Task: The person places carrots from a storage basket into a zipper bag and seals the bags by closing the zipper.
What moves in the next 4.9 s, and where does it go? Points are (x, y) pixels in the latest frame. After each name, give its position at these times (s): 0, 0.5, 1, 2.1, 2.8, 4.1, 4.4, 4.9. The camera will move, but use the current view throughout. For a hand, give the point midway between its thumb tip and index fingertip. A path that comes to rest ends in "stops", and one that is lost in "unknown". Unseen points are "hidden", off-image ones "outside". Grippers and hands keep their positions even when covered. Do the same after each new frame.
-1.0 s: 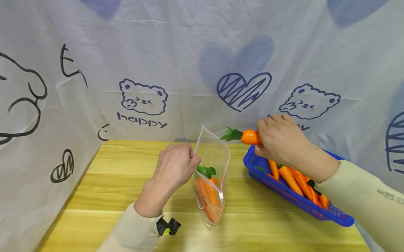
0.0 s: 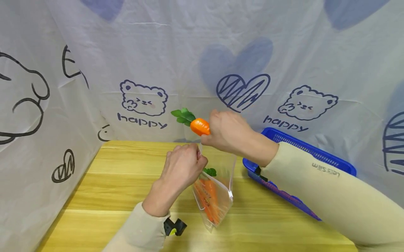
toy carrot with green leaves: (208, 132) (212, 149) (220, 170) hidden hidden hidden hidden hidden
toy carrot with broad leaves: (273, 179) (273, 179) (273, 179) (273, 179) (273, 179) (273, 179) (282, 173) (287, 176)
left hand: (197, 160) (196, 159) (194, 155) (192, 155) (185, 158) (194, 160) stops
right hand: (209, 133) (209, 134) (211, 153) (209, 156) (234, 147) (275, 181) (277, 174) (283, 169)

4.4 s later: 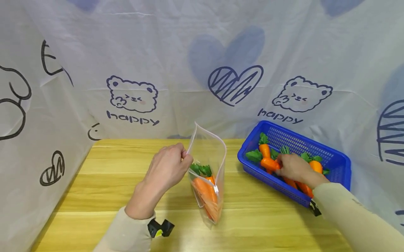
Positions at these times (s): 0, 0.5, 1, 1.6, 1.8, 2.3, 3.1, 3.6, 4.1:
toy carrot with broad leaves: (276, 167) (281, 170) (269, 168) (275, 156) (279, 149) (281, 146) (253, 133) (227, 149) (217, 161)
right hand: (272, 168) (278, 163) (262, 165) (269, 156) (274, 150) (276, 148) (247, 135) (219, 139) (208, 151)

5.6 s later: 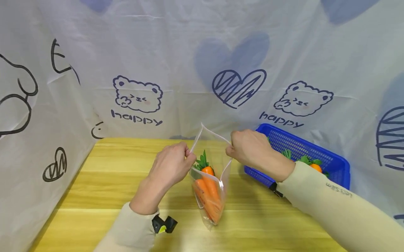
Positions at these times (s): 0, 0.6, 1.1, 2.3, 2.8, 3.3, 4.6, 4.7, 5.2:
toy carrot with bushy leaves: (316, 169) (316, 169) (316, 169) (316, 169) (307, 167) (299, 164) (287, 150) (286, 149) (280, 147)
left hand: (189, 156) (174, 153) (180, 154) (184, 156) stops
right hand: (231, 146) (230, 149) (247, 140) unknown

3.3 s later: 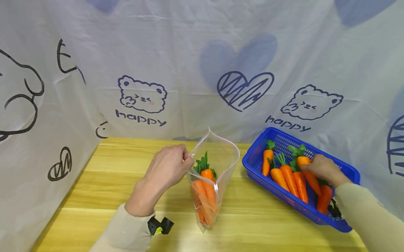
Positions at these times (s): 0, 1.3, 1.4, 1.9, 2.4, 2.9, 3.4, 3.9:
toy carrot with bushy leaves: (309, 174) (300, 162) (300, 162) (299, 166) (275, 159) (248, 167) (219, 168) (211, 182)
left hand: (186, 160) (186, 160) (187, 160) (187, 160) (190, 160) stops
right hand: (299, 169) (285, 161) (285, 160) (281, 155) (262, 147) (237, 156) (215, 154) (211, 166)

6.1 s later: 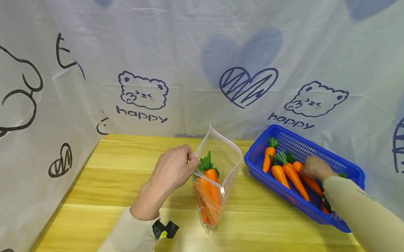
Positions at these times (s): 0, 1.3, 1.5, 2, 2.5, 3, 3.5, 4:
toy carrot with dark leaves: (307, 177) (297, 154) (293, 154) (285, 153) (284, 153) (268, 161) (229, 161) (220, 175)
left hand: (191, 160) (191, 160) (191, 159) (187, 155) (191, 156) (197, 157) stops
right hand: (297, 170) (288, 154) (286, 154) (280, 153) (279, 153) (257, 155) (223, 154) (216, 164)

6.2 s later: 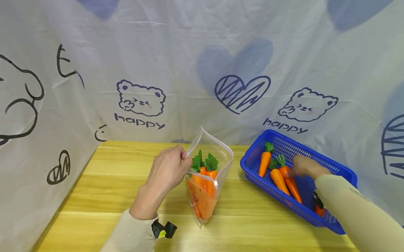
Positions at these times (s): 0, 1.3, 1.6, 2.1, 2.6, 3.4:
toy carrot with thin stalks: (290, 182) (294, 164) (291, 160) (290, 159) (280, 154) (248, 154)
right hand: (286, 169) (284, 161) (281, 158) (283, 158) (274, 153) (238, 151)

